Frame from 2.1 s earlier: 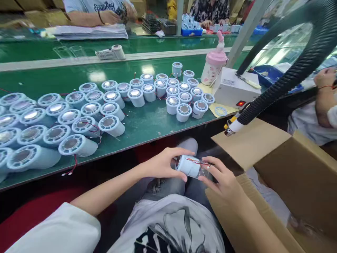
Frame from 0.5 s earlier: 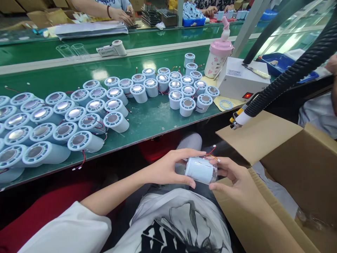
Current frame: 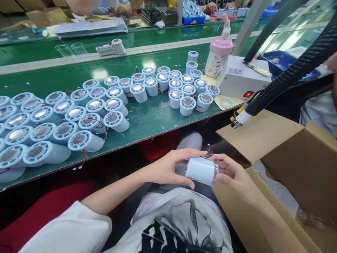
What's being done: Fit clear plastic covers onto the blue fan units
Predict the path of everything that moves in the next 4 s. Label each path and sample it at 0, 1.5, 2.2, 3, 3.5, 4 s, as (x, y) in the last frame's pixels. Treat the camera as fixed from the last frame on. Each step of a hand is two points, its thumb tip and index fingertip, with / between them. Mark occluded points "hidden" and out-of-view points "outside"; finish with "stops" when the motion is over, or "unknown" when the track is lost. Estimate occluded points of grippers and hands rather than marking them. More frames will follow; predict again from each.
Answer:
light blue cylindrical fan unit: (201, 170) (213, 162) (211, 171) (209, 169) (211, 160) (212, 169)
clear plastic cover: (205, 171) (218, 163) (215, 172) (214, 171) (216, 163) (216, 171)
left hand: (197, 193)/(209, 154) (207, 180)/(226, 149) (202, 188)/(226, 155) (201, 188)/(220, 154) (210, 170)/(217, 148) (205, 183)/(218, 153)
right hand: (213, 174)/(210, 162) (220, 178)/(222, 160) (229, 165)/(219, 164) (217, 158)/(206, 175) (224, 165)/(222, 154) (218, 183)/(215, 161)

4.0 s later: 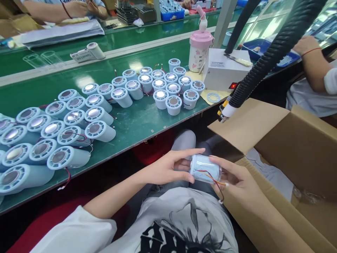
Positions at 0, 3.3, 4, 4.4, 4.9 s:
light blue cylindrical fan unit: (205, 169) (155, 58) stops
clear plastic cover: (209, 170) (154, 60) stops
light blue cylindrical fan unit: (100, 131) (113, 143) (93, 183) (94, 170) (90, 182)
clear plastic cover: hidden hidden (165, 169) (120, 148) (130, 132)
left hand: (197, 186)/(207, 151) (113, 134)/(120, 133) (87, 167)/(105, 168) (94, 153)/(109, 157) (94, 161)/(110, 164)

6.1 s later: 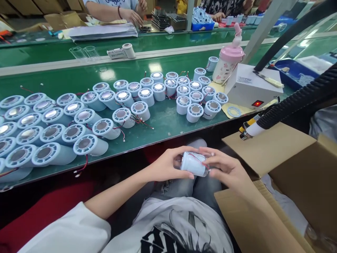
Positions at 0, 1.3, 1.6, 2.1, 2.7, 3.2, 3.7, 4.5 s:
light blue cylindrical fan unit: (193, 164) (199, 173) (200, 173) (209, 158) (228, 141) (220, 167) (220, 176) (222, 181)
clear plastic cover: (199, 165) (205, 175) (206, 176) (214, 162) (232, 145) (225, 170) (224, 178) (226, 183)
left hand: (195, 181)/(199, 153) (194, 196)/(208, 158) (195, 196)/(208, 158) (207, 171)/(213, 138) (234, 147)/(239, 127) (220, 182)/(232, 157) (220, 192)/(227, 159) (212, 195)/(230, 161)
right hand: (205, 169)/(203, 167) (211, 175)/(207, 164) (213, 167)/(206, 168) (222, 152)/(210, 161) (240, 140)/(227, 143) (233, 159)/(222, 174) (229, 192)/(236, 174) (239, 198)/(230, 166)

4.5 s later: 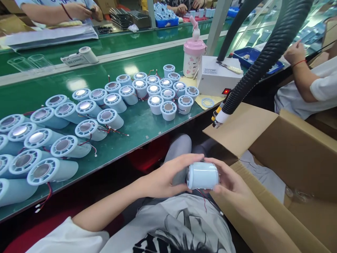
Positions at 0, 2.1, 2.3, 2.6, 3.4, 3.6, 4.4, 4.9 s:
light blue cylindrical fan unit: (202, 176) (134, 65) stops
clear plastic cover: (206, 176) (134, 67) stops
light blue cylindrical fan unit: (91, 130) (91, 130) (84, 139) (62, 133) (167, 174) (174, 164) (183, 169) (184, 175)
clear plastic cover: hidden hidden hidden hidden (181, 153) (187, 163) (189, 169) (190, 175)
left hand: (192, 193)/(203, 156) (99, 126)/(93, 120) (93, 150)/(90, 132) (77, 144)/(74, 127) (175, 164)/(179, 168) (183, 174)/(181, 154) (183, 189)/(185, 152) (183, 199)/(190, 157)

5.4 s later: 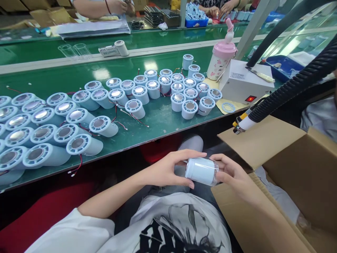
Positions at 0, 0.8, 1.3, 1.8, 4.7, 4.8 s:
light blue cylindrical fan unit: (201, 171) (213, 150) (222, 133) (216, 157) (159, 62) (159, 62)
clear plastic cover: (206, 172) (219, 157) (225, 140) (219, 160) (159, 65) (159, 65)
left hand: (196, 193)/(208, 156) (212, 158)/(217, 132) (226, 139)/(230, 126) (211, 171)/(223, 149) (125, 129)/(137, 109) (119, 131)/(122, 107)
right hand: (213, 171)/(209, 161) (224, 147)/(214, 152) (231, 134)/(220, 136) (225, 149)/(215, 157) unknown

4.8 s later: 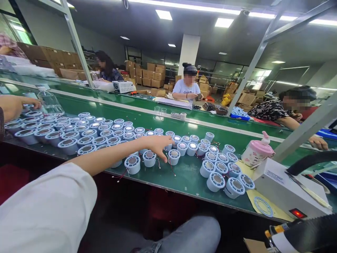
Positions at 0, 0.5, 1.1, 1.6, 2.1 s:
light blue cylindrical fan unit: (167, 145) (167, 183) (208, 243) (214, 251) outside
left hand: (165, 165)/(174, 150) (172, 170)/(175, 180) outside/(222, 242) outside/(224, 242) outside/(230, 245)

